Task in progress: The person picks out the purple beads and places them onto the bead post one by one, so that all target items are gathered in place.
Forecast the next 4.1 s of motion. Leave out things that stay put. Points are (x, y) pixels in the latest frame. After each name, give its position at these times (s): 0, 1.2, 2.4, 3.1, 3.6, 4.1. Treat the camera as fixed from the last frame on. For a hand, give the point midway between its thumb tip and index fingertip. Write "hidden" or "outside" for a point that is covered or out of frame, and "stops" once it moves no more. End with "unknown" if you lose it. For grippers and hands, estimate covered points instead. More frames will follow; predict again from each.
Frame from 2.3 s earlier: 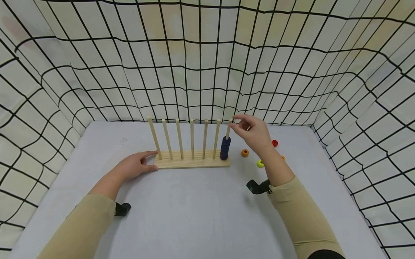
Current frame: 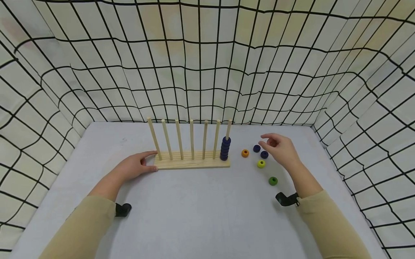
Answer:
right hand: (251, 140) (257, 152) (256, 155) (257, 155) (256, 153) (254, 151)

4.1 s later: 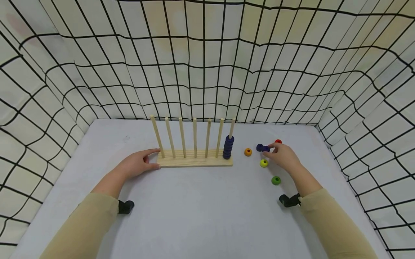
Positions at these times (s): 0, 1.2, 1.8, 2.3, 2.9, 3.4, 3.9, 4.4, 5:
purple bead: (266, 149) (256, 146) (251, 142) (249, 135) (248, 126) (245, 122) (240, 118) (237, 117) (234, 118)
right hand: (257, 150) (248, 148) (243, 144) (240, 137) (238, 128) (235, 123) (231, 119) (228, 119) (224, 119)

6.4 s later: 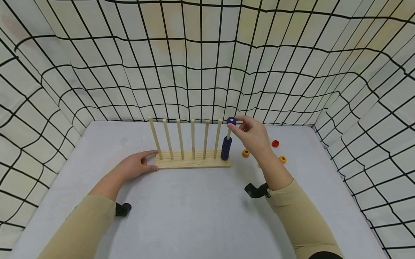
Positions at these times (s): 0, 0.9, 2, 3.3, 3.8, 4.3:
purple bead: (231, 121) (228, 136) stops
right hand: (222, 122) (227, 122) (235, 126) (245, 138) (247, 142) (249, 144)

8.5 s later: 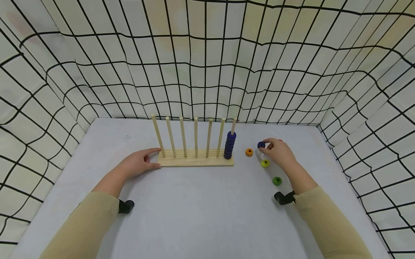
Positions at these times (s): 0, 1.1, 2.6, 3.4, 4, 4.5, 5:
purple bead: (261, 145) (259, 147) (255, 142) (254, 136) (252, 130) (250, 123) (244, 118)
right hand: (253, 146) (251, 148) (246, 143) (246, 137) (242, 130) (241, 124) (235, 119)

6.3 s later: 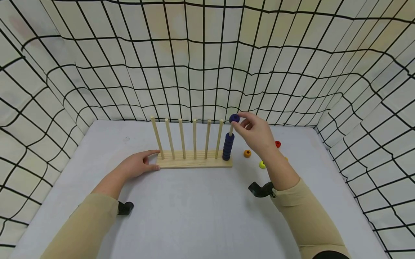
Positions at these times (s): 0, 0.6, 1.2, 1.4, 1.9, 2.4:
purple bead: (234, 119) (233, 121) (231, 132) stops

